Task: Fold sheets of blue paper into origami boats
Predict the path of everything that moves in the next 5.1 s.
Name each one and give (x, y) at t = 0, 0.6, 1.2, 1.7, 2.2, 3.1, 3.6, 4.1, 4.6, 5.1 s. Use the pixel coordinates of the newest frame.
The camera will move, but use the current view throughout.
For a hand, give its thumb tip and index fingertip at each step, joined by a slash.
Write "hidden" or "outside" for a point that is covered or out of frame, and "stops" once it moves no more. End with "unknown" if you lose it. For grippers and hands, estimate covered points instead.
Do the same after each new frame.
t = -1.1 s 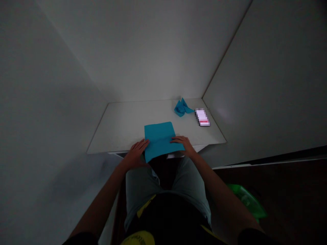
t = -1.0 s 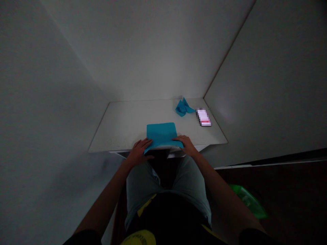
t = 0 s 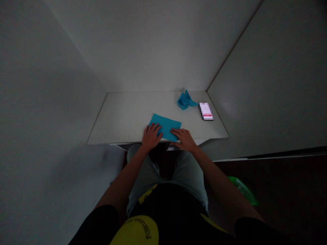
blue paper sheet: (166, 127) (165, 126) (168, 129) (171, 126) (169, 131) (168, 132) (168, 132) (169, 132) (171, 130) (170, 133)
left hand: (162, 134)/(162, 127) (164, 136)/(164, 127) (161, 138)/(163, 132) (171, 135)/(170, 130) (163, 134)/(169, 133) (162, 144)/(162, 133) (160, 137)/(161, 136) (155, 129)/(155, 131) (166, 139)/(168, 132) (162, 142)/(166, 135)
right hand: (172, 142)/(170, 132) (174, 129)/(174, 124) (174, 134)/(172, 130) (173, 137)/(170, 131) (173, 137)/(170, 131) (174, 137)/(173, 131) (175, 136)/(173, 132) (177, 129)/(177, 125) (181, 129)/(178, 124) (179, 142)/(175, 133)

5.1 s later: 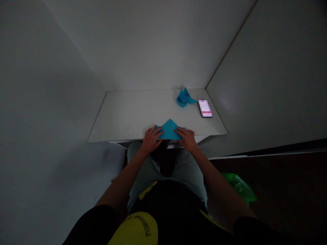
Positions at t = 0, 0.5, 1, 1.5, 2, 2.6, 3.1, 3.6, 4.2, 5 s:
blue paper sheet: (170, 131) (168, 124) (166, 129) (167, 135) (166, 135) (166, 131) (166, 135) (166, 137) (164, 123) (163, 122)
left hand: (161, 139)/(165, 132) (157, 124)/(156, 124) (155, 126)/(154, 121) (152, 139)/(157, 134) (156, 134)/(156, 128) (154, 132)/(152, 124) (151, 133)/(156, 130) (154, 137)/(155, 136) (155, 129)/(154, 126) (151, 127)/(152, 124)
right hand: (178, 139)/(174, 130) (178, 123)/(178, 122) (176, 125)/(174, 119) (180, 138)/(175, 133) (179, 136)/(176, 134) (176, 128)/(176, 123) (179, 130)/(175, 129) (177, 135)/(178, 135) (174, 128)/(174, 125) (174, 127)/(174, 125)

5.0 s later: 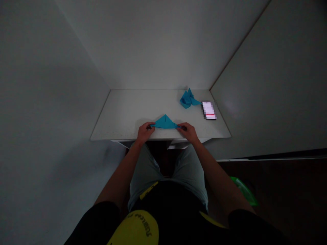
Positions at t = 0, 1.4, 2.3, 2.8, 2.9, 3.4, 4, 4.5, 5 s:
blue paper sheet: (166, 122) (165, 126) (166, 135) (171, 128) (170, 128) (170, 122) (169, 123) stops
left hand: (154, 127)/(155, 124) (159, 131)/(159, 128) (162, 144)/(164, 130) (163, 125)/(166, 124) (162, 126)/(165, 125) (166, 127)/(165, 125) (170, 133)/(167, 125) (168, 130)/(167, 122) (161, 127)/(163, 121)
right hand: (177, 128)/(177, 126) (172, 130)/(170, 127) (170, 143)/(168, 130) (177, 125)/(176, 124) (178, 125)/(176, 125) (170, 125)/(172, 123) (169, 128)/(169, 123) (169, 128)/(169, 121) (175, 125)/(172, 123)

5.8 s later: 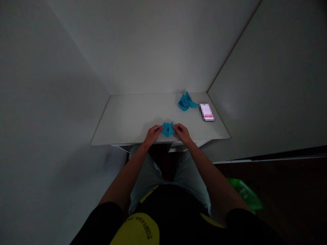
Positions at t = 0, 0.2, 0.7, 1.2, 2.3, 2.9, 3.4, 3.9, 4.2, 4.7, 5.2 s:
blue paper sheet: (168, 129) (168, 125) (167, 125) (167, 127) (164, 126) (179, 115) (181, 113) (182, 110) (181, 110) (178, 110) (173, 109)
left hand: (163, 128)/(164, 129) (159, 125)/(159, 126) (164, 129)/(161, 127) (156, 123)/(158, 130) (155, 122)/(151, 120) (150, 123)/(147, 119) (153, 125)/(150, 121) (154, 125)/(151, 121) (154, 125)/(151, 121) (168, 117)/(165, 111) (174, 109)/(171, 102)
right hand: (173, 127)/(173, 129) (177, 124)/(178, 125) (176, 125)/(178, 124) (180, 122)/(179, 130) (177, 125)/(178, 118) (183, 119)/(183, 116) (184, 121)/(183, 121) (185, 119)/(187, 113) (189, 115)/(187, 117) (184, 118)/(183, 115) (180, 123)/(179, 114)

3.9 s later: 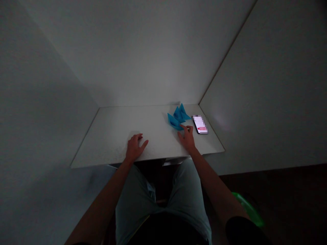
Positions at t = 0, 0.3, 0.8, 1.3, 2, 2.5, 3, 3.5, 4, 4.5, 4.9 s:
blue paper sheet: (175, 123) (175, 123) (171, 123) (166, 122) (156, 118) (156, 119) (155, 122) (157, 120) stops
left hand: (146, 140)/(142, 135) (146, 140)/(143, 135) (161, 131)/(158, 124) (167, 122)/(164, 114) (151, 111)/(151, 116) (152, 112)/(152, 115) (153, 113)/(153, 114) (154, 113)/(153, 114) (152, 112)/(150, 113) (153, 113)/(152, 114) (148, 111)/(148, 114)
right hand: (179, 132)/(180, 125) (183, 128)/(180, 130) (178, 131)/(176, 128) (173, 137)/(172, 128) (159, 115)/(160, 112) (158, 115)/(158, 115) (157, 117)/(156, 115) (158, 115)/(159, 116) (157, 116)/(158, 116) (157, 118)/(157, 114) (160, 116)/(160, 112)

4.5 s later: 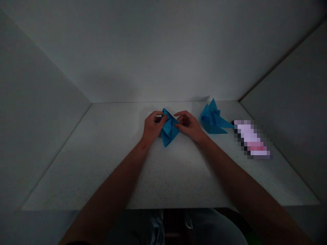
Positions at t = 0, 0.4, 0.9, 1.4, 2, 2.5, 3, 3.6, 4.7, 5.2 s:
blue paper sheet: (170, 127) (171, 125) (173, 120) (172, 121) (182, 122) (176, 120) (177, 120) (168, 108) (121, 140) (101, 154)
left hand: (168, 115)/(165, 116) (158, 111)/(159, 116) (171, 116)/(160, 109) (160, 110)/(159, 121) (175, 128)/(171, 128) (164, 114)/(160, 113) (159, 109)/(155, 111) (144, 105)/(141, 106) (134, 140)/(126, 132) (182, 124)/(181, 113)
right hand: (174, 125)/(174, 116) (178, 120)/(178, 113) (178, 117)/(179, 111) (183, 116)/(183, 116) (175, 119)/(181, 118) (191, 113)/(195, 121) (197, 107)/(196, 108) (186, 111)/(182, 108) (182, 112)/(181, 114) (180, 112)/(180, 113)

